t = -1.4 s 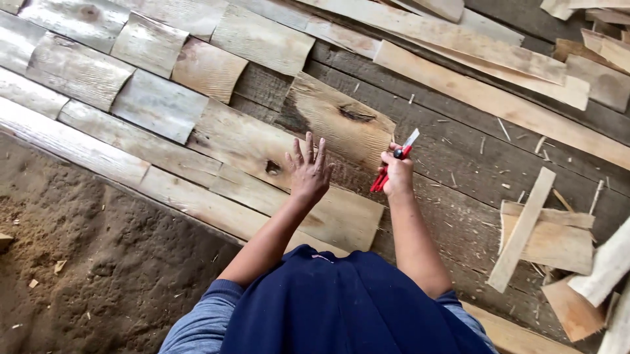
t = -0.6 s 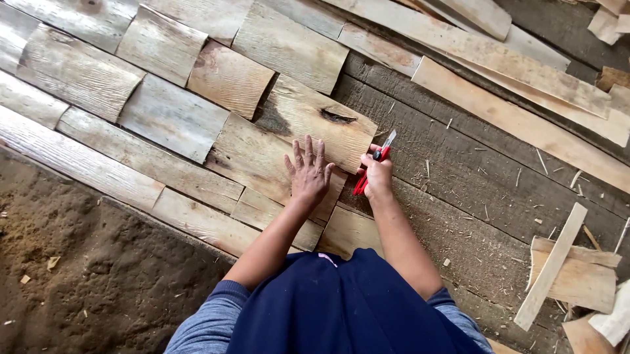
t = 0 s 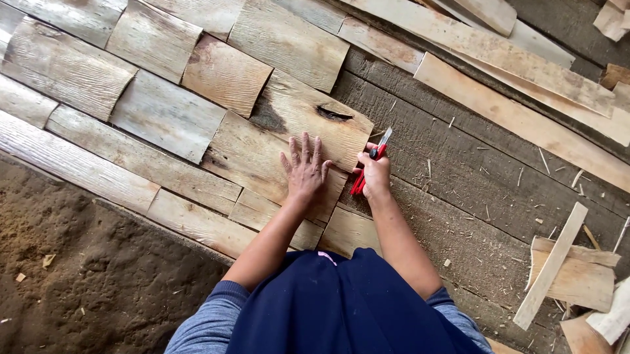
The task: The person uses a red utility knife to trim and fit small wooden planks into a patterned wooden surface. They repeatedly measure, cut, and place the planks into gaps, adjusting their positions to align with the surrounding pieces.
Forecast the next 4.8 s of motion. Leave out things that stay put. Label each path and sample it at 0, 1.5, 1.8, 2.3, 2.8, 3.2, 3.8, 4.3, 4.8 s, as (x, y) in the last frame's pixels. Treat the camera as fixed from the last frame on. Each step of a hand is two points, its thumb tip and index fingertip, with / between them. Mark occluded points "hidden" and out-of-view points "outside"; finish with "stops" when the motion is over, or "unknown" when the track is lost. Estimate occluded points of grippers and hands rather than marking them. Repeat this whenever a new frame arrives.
red utility knife: (373, 161) (374, 161) (385, 170) (371, 172) (368, 159) stops
left hand: (330, 161)/(318, 137) (330, 160)/(317, 136) (318, 176)/(303, 149) (296, 180)/(287, 150) (291, 132)/(290, 108) (297, 120)/(299, 98) (298, 119)/(301, 95) (303, 117)/(303, 94) (304, 119)/(305, 94)
right hand: (360, 154)/(369, 146) (363, 152)/(369, 144) (370, 164)/(380, 156) (359, 165)/(366, 160) (355, 149)/(360, 153) stops

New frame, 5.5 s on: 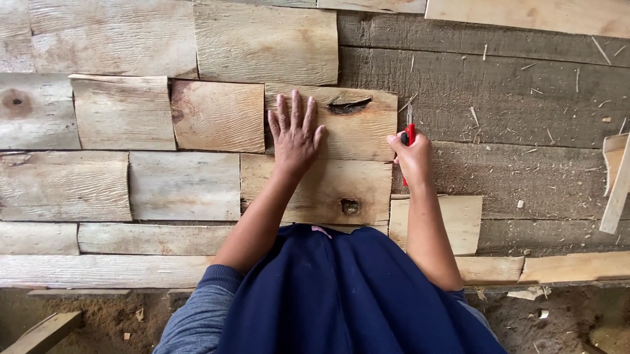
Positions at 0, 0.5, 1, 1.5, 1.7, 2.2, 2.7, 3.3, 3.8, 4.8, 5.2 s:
red utility knife: (408, 141) (396, 136) (389, 115) (347, 84) (351, 94) (404, 156) (448, 203) (500, 244) (513, 236) (514, 223) (507, 220)
left hand: (324, 127)/(313, 98) (324, 127)/(318, 99) (324, 127)/(318, 100) (325, 129)/(317, 101) (326, 129)/(318, 101) (328, 165)/(320, 135) (395, 248)/(397, 223) (478, 273)/(475, 246) (490, 258)/(500, 229) (507, 257)/(498, 228) (509, 259)/(494, 227)
right hand: (390, 138)/(396, 140) (379, 146)/(388, 123) (370, 125)/(386, 108) (335, 90)/(344, 69) (337, 102)/(347, 82) (391, 157)/(398, 153) (438, 212)/(447, 208) (496, 255)/(496, 245) (507, 245)/(505, 231) (518, 239)/(527, 214) (514, 234)/(525, 210)

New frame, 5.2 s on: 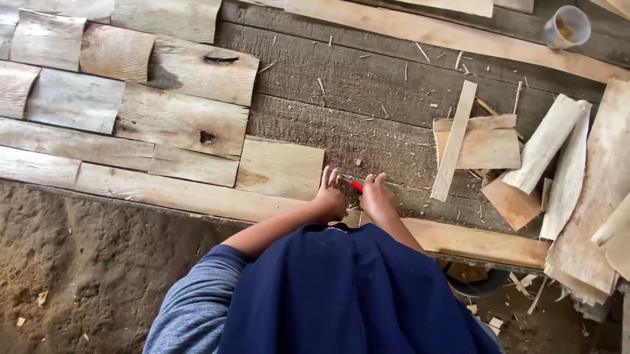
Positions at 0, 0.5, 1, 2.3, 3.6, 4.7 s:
red utility knife: (357, 186) (358, 187) (358, 189) (357, 188) (379, 184) (424, 187)
left hand: (349, 215)/(342, 188) (349, 215)/(343, 188) (349, 216)/(343, 188) (349, 216)/(342, 189) (350, 209)/(343, 195) (397, 200)/(392, 193)
right hand: (362, 199)/(373, 179) (361, 200)/(373, 179) (360, 200)/(372, 179) (360, 201)/(372, 180) (375, 195)/(378, 180) (420, 194)/(426, 182)

